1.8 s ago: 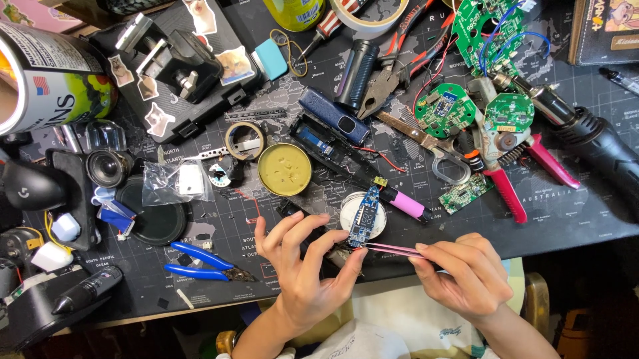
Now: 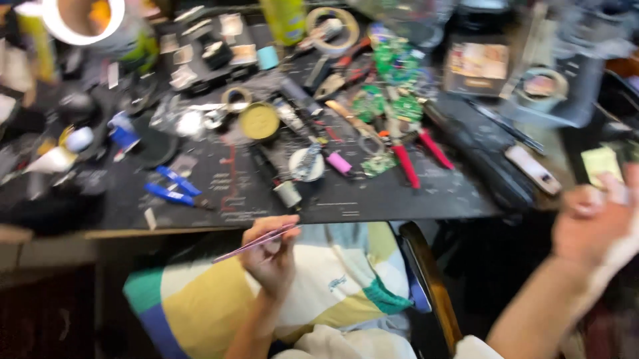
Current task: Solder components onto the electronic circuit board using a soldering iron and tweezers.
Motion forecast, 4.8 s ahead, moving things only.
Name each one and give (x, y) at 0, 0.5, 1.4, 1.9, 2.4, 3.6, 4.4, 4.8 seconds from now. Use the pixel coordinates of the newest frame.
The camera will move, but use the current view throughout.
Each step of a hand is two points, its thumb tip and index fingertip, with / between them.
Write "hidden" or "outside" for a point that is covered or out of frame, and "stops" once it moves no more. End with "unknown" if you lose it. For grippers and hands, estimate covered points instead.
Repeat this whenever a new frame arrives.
pink tweezers: (256, 242) (284, 253) (317, 237) (333, 225) (331, 223) (283, 237) (270, 215) (269, 222)
black soldering iron: hidden hidden (323, 140) (320, 140) (323, 140) (341, 150) (440, 157) (433, 191)
small blue circuit board: (309, 162) (309, 162) (309, 162) (308, 165) (308, 160) (318, 163) (316, 174) (316, 174)
left hand: (292, 232)/(282, 228) (309, 232)/(299, 230) (326, 215)/(316, 215) (333, 211)/(325, 210) (326, 210)/(318, 206) (305, 213)/(305, 207) (301, 208)/(291, 206) (301, 214)/(286, 213)

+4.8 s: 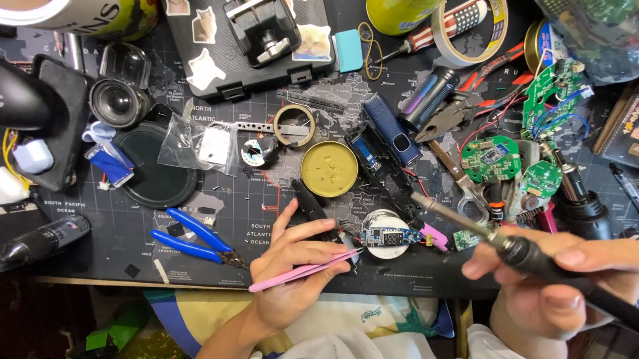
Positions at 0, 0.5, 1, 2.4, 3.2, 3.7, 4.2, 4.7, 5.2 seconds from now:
pink tweezers: (305, 271) (303, 273) (304, 272) (308, 272) (333, 313) (358, 299) (360, 296) stops
black soldering iron: (529, 259) (513, 277) (479, 271) (480, 269) (414, 241) (420, 237) (421, 231) (419, 228) (420, 226)
black plastic housing with motor: (316, 209) (313, 212) (312, 211) (314, 209) (324, 218) (328, 212) stops
left hand: (347, 262)/(329, 263) (346, 262)/(329, 263) (346, 260)/(330, 261) (350, 259)/(335, 261) (359, 284)/(340, 292) (373, 266)/(359, 282) (375, 263)/(362, 280) stops
right hand: (558, 294)/(536, 267) (546, 302)/(544, 287) (500, 301)/(507, 283) (516, 289)/(513, 270) (406, 270)/(405, 267) (408, 261)/(410, 256) (411, 257)/(411, 251) stops

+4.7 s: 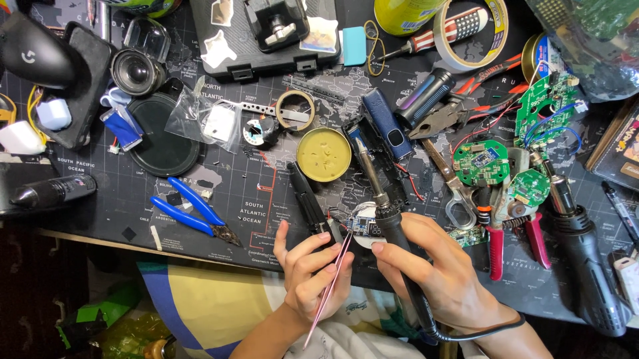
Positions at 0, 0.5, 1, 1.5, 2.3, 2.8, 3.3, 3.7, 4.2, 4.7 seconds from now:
pink tweezers: (329, 289) (328, 287) (327, 286) (326, 287) (325, 285) (326, 285) (327, 286) (327, 285) (320, 285) (280, 267)
black plastic housing with motor: (310, 203) (312, 202) (313, 201) (313, 200) (313, 200) (314, 200) (314, 202) (315, 201) (312, 208) (294, 207)
left hand: (349, 259)/(332, 272) (349, 258)/(332, 271) (349, 257)/(331, 271) (348, 257)/(331, 271) (348, 255)/(330, 269) (349, 255)/(331, 269) (350, 253)/(333, 269) (351, 253)/(332, 269) (343, 257)/(325, 272) (320, 250)/(297, 254)
right hand: (385, 255)/(380, 247) (386, 255)/(381, 246) (385, 252)/(381, 244) (385, 251)/(381, 242) (386, 249)/(379, 241) (385, 248)/(380, 240) (386, 246)/(381, 239) (387, 246)/(381, 238) (391, 253)/(388, 247) (379, 232)/(379, 233)

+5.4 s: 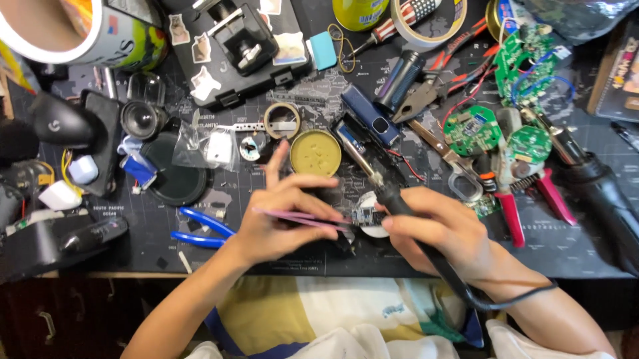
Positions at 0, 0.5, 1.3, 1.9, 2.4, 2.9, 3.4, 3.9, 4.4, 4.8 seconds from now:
pink tweezers: (303, 219) (299, 223) (301, 219) (301, 219) (295, 230) (297, 238) (296, 235) (296, 233) stops
black soldering iron: (397, 207) (392, 211) (391, 205) (391, 204) (389, 202) (387, 204) (387, 204) (387, 203) (443, 232) (431, 281)
left hand: (345, 230)/(326, 219) (336, 237)/(320, 229) (337, 232)/(320, 226) (337, 232)/(321, 226) (339, 237)/(319, 232) (334, 234)/(314, 236) (334, 233)/(317, 231) (334, 232)/(317, 230) (333, 231)/(313, 229) (337, 232)/(320, 228)
right hand: (392, 213)/(380, 219) (391, 234)/(384, 230) (391, 231)/(385, 225) (392, 225)/(385, 220) (392, 221)/(383, 221) (390, 225)/(382, 221) (389, 225)/(381, 220) (389, 226)/(381, 219) (463, 268)/(446, 236) (440, 302)/(449, 284)

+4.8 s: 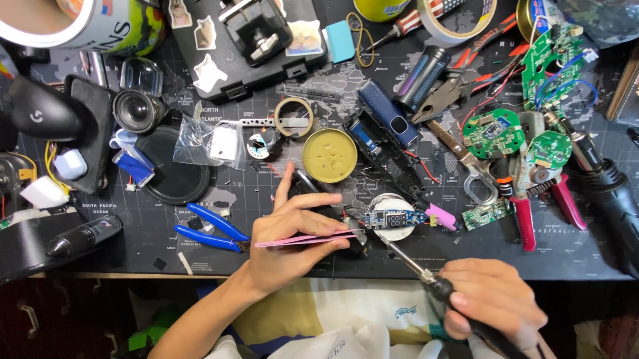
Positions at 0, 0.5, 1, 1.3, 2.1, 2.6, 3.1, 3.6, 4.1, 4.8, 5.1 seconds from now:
black soldering iron: (444, 292) (423, 291) (418, 290) (415, 292) (416, 295) (416, 296) (416, 297) (413, 296) (442, 301) (439, 297) (448, 284)
right hand: (454, 315)/(463, 296) (427, 315)/(435, 296) (418, 313)/(426, 298) (417, 311)/(426, 297) (415, 312)/(424, 299) (416, 312)/(425, 301) (414, 316)/(425, 303) (410, 314)/(422, 302) (441, 325)/(456, 311) (436, 322)/(451, 306) (448, 309)/(455, 293)

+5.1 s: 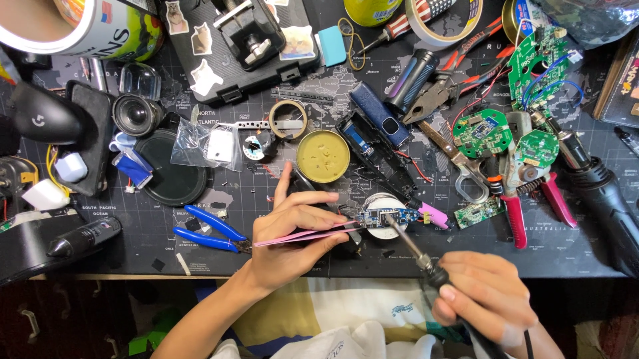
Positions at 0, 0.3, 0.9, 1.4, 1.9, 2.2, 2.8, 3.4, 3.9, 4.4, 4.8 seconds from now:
pink tweezers: (307, 234) (310, 232) (311, 230) (300, 231) (281, 220) (309, 202) (343, 215) (444, 257) (487, 302) (456, 345) (447, 349)
black soldering iron: (440, 280) (446, 272) (454, 277) (465, 273) outside outside outside outside hidden hidden hidden
black plastic housing with motor: (321, 206) (321, 206) (328, 209) (341, 198) stops
left hand: (347, 235)/(328, 230) (350, 230)/(333, 227) (352, 227)/(335, 230) (345, 227)/(324, 227) (318, 204)/(305, 209) (330, 196)/(315, 196) (375, 211)/(375, 209) (408, 234)/(433, 226) (320, 323)/(324, 283) outside outside
right hand: (443, 307)/(450, 291) (446, 293)/(452, 278) (447, 285)/(456, 272) (451, 278)/(459, 268) outside outside outside (422, 254)/(418, 250) (481, 309)/(472, 284) (453, 349)/(462, 346) (445, 354)/(456, 355)

